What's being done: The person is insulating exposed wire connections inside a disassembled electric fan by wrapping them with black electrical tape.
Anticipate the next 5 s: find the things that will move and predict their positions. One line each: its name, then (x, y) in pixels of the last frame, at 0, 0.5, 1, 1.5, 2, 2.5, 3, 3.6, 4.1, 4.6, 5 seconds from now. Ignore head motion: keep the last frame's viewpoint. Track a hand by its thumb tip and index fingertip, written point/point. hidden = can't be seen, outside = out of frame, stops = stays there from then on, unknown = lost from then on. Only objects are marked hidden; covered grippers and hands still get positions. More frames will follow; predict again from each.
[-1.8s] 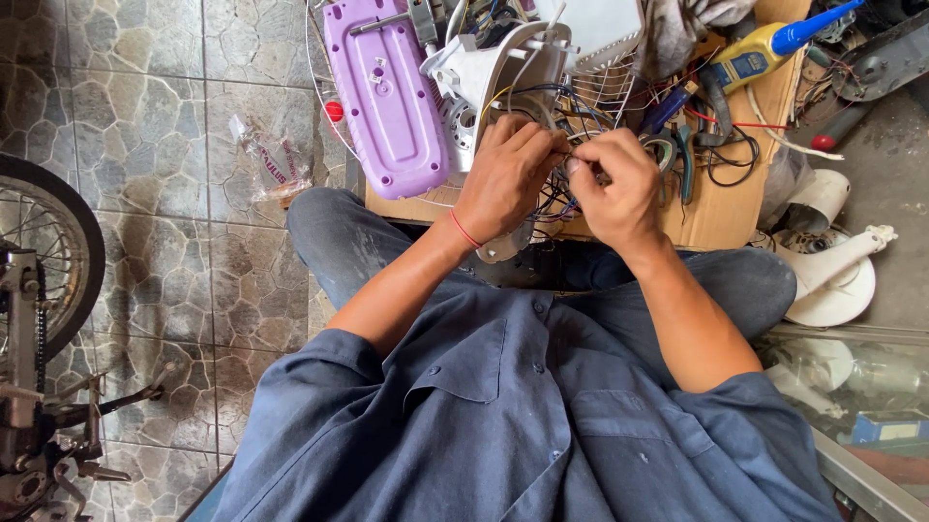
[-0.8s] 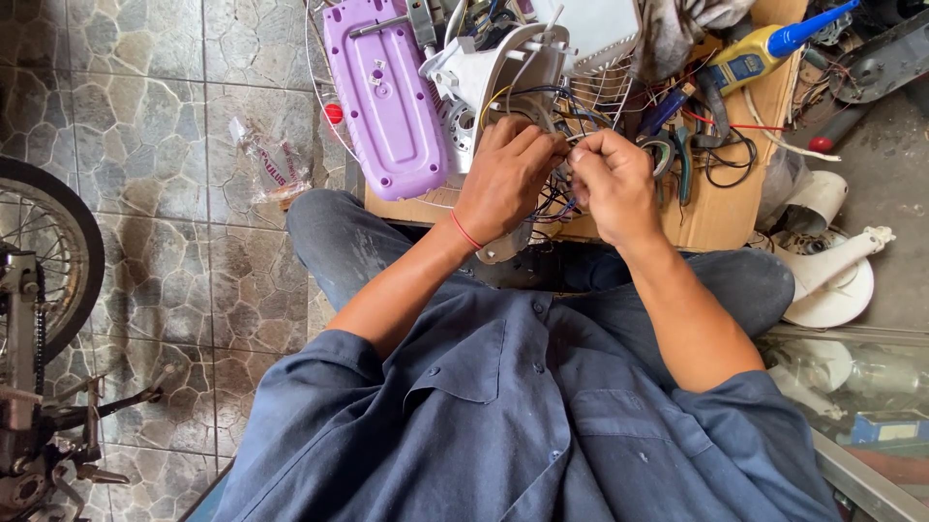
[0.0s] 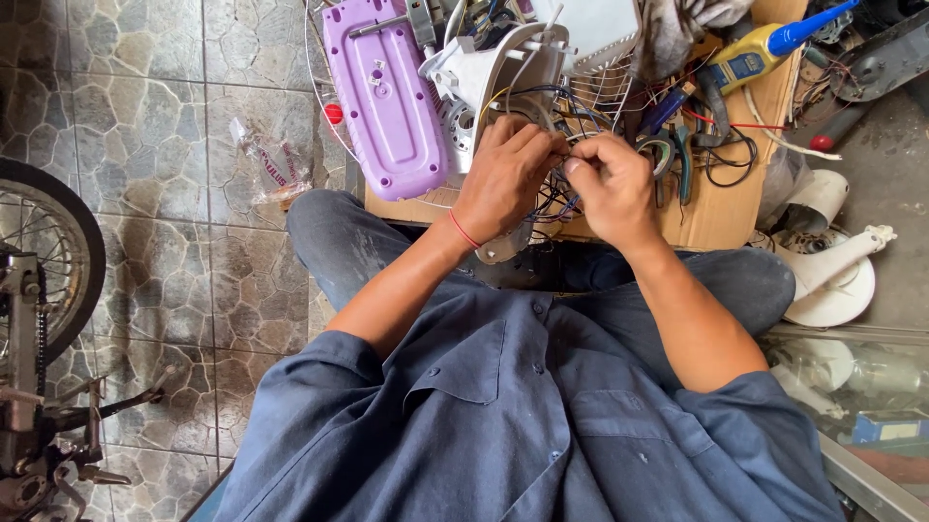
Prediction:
black electrical tape roll: (656, 154) (656, 154) (656, 154) (656, 154) (656, 154) (653, 151) (651, 148) (611, 139) (623, 143) (610, 157) (606, 157)
bundle of colored wires: (560, 164) (563, 163) (562, 162) (565, 164) (563, 165) (579, 165) (584, 165) (580, 166) (577, 168) stops
left hand: (561, 156)/(562, 153) (563, 156)/(564, 153) (558, 157)/(565, 146) (561, 152)/(556, 147) (559, 153)/(557, 148) (562, 151)/(557, 145) (581, 176)/(586, 146) (591, 162)/(587, 158) (563, 168)/(574, 144) (567, 149)/(559, 143) (572, 147)/(563, 144)
right hand: (575, 157)/(570, 167) (579, 159)/(576, 146) (578, 151)/(575, 156) (590, 143)/(580, 147) (573, 151)/(571, 145) (645, 141)/(635, 130) (637, 176)/(647, 164) (603, 163)/(620, 143) (625, 150)/(622, 148) (602, 159)/(604, 157) (598, 155)/(601, 151)

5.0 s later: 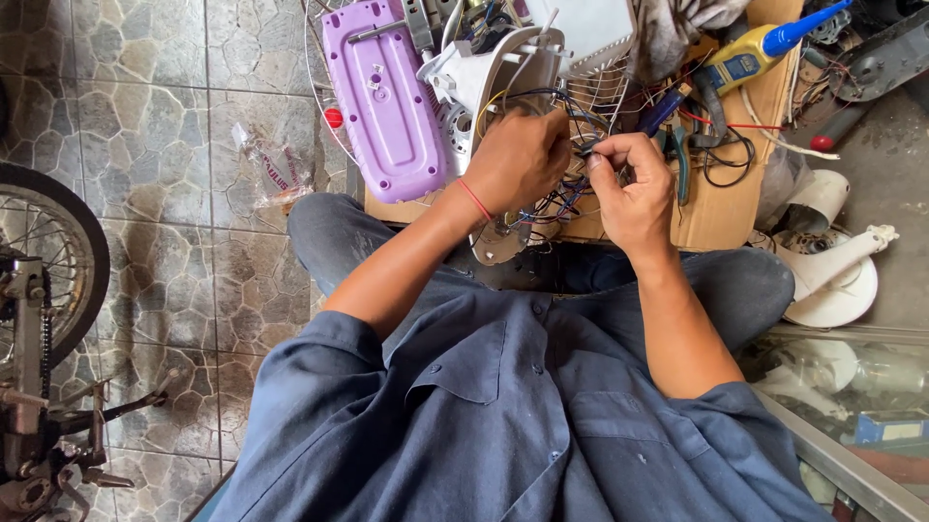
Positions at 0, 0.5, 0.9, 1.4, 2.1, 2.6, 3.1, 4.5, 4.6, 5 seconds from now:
black electrical tape roll: (601, 157) (597, 163) (583, 157) (573, 157) (573, 156) (562, 143) (557, 133) (565, 157) (572, 175) (564, 139)
left hand: (568, 147)/(559, 145) (552, 143)/(557, 145) (545, 140)/(556, 138) (544, 160)/(541, 153) (545, 159)/(549, 148) (548, 157)/(546, 150) stops
right hand: (593, 155)/(596, 151) (583, 163)/(586, 161) (564, 153)/(569, 152) (558, 146)/(563, 145) (557, 147)/(562, 147) (570, 153)/(568, 130) (566, 146)/(566, 119) (604, 162)/(583, 143) (611, 158)/(587, 148) (641, 138)/(597, 130)

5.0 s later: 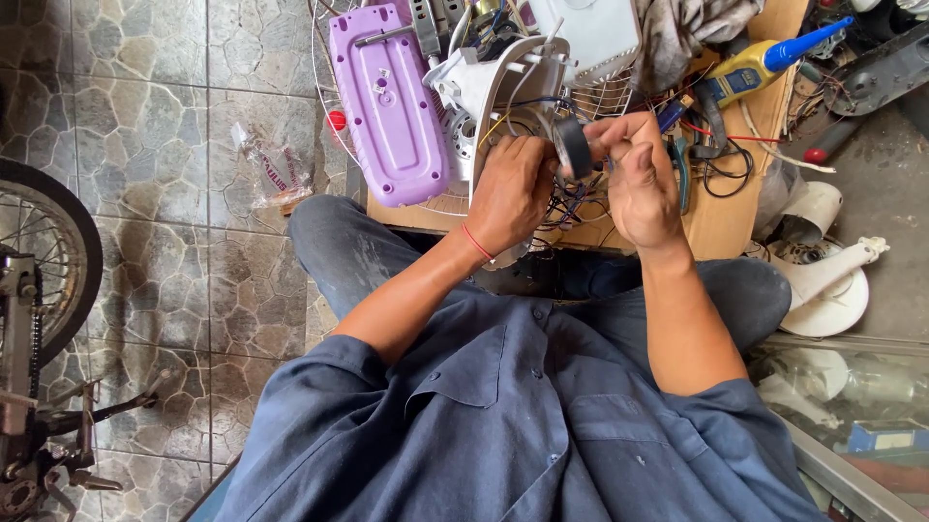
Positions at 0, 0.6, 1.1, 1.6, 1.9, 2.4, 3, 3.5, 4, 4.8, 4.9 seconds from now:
black electrical tape roll: (572, 148) (583, 172) (566, 145) (571, 154) (576, 139) (582, 164) (573, 148) stops
dark red utility knife: (647, 200) (647, 200) (647, 200) (647, 200) (647, 200) (647, 200) (644, 178) (633, 179) (613, 179) (601, 176) (602, 171)
left hand: (554, 165)/(550, 164) (552, 166)/(549, 164) (550, 168)/(547, 165) (555, 168)/(551, 162) (568, 168)/(563, 157) (572, 157)/(565, 154) (557, 156)/(556, 140) (566, 155)/(560, 146) stops
right hand: (650, 149)/(604, 140) (634, 162)/(586, 160) (590, 171)/(604, 153) (568, 178)/(589, 151) (578, 183)/(582, 159) (659, 145)/(662, 139) (641, 193)/(661, 176) (619, 190)/(621, 154) (609, 189)/(602, 162) (589, 188)/(594, 155) (593, 182)/(597, 155)

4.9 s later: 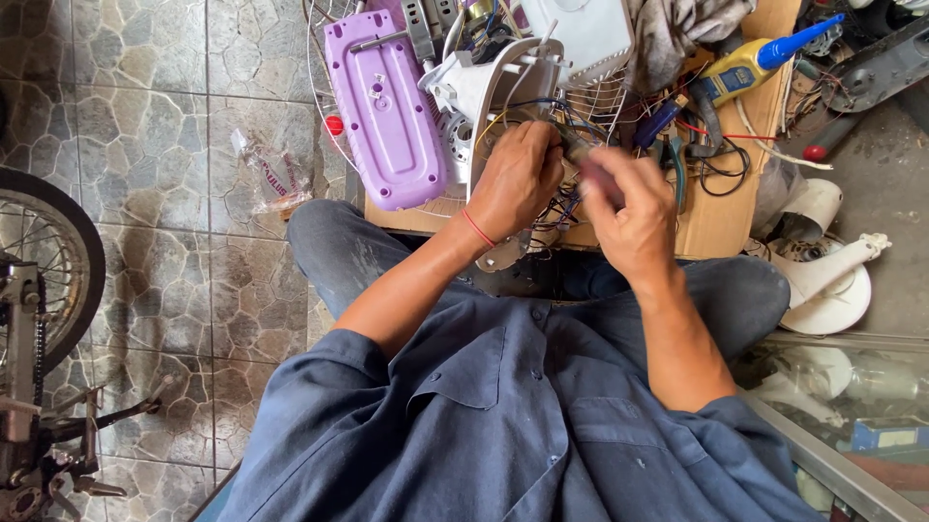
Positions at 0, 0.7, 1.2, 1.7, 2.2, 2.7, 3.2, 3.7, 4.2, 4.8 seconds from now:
black electrical tape roll: (568, 149) (560, 162) (562, 150) (567, 141) (584, 149) (660, 141) (648, 154) stops
dark red utility knife: (597, 171) hidden hidden (628, 214) stops
left hand: (561, 155)/(554, 147) (558, 155)/(550, 155) (559, 156)/(553, 156) (551, 149)/(546, 147) (550, 146)/(544, 145) (557, 157)/(550, 146) (564, 162)/(554, 161) (569, 163)/(567, 158) (588, 185)/(576, 142) (492, 143)/(498, 132)
right hand: (588, 182)/(592, 155) (624, 159)/(631, 151) (552, 165)/(551, 170) (575, 163)/(566, 169) (569, 166)/(580, 177) (647, 158)/(659, 164) (632, 172)/(644, 164) (628, 171)/(640, 161) (637, 153)/(639, 145) (589, 149)/(575, 127)

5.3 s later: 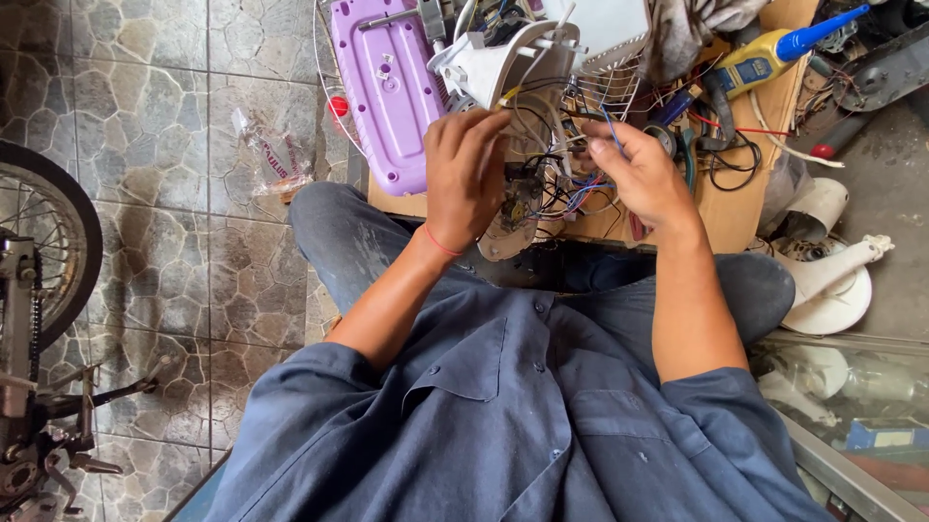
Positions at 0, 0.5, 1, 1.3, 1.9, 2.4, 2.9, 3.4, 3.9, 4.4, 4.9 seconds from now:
left hand: (501, 137)/(510, 114) (543, 209)/(539, 184) (537, 202)/(539, 189) (543, 217)/(540, 207) (498, 141)/(482, 113) (530, 137)/(531, 121) (524, 158)/(520, 120) (529, 142)/(540, 101) (521, 126)/(529, 86) (530, 163)/(530, 148) (506, 151)/(501, 112)
right hand: (599, 146)/(583, 129) (620, 174)/(597, 150) (624, 166)/(607, 147) (611, 163)/(597, 164) (612, 137)/(611, 115) (590, 159)/(568, 131) (614, 141)/(610, 117) (573, 126)/(566, 102) (580, 154)/(566, 136) (600, 137)/(624, 81) (596, 120)/(631, 68)

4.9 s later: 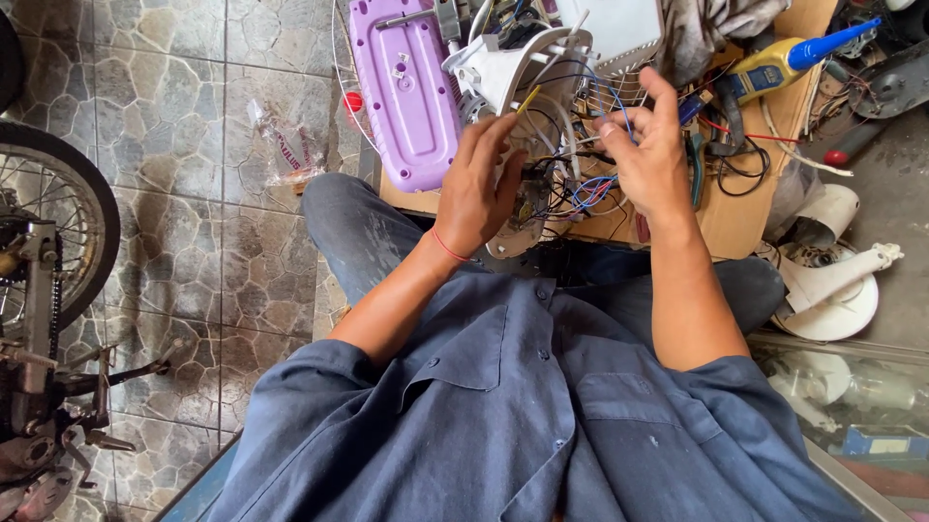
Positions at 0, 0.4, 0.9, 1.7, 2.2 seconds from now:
bundle of colored wires: (579, 164) (573, 164) (576, 167) (561, 159) (565, 167)
left hand: (518, 154)/(515, 117) (533, 157)/(546, 141) (524, 136)/(537, 115) (470, 36)/(475, 42) (498, 21)/(502, 46)
right hand: (607, 126)/(643, 75) (589, 146)/(574, 125) (600, 147)/(587, 119) (563, 124)/(562, 99) (574, 127)/(573, 95)

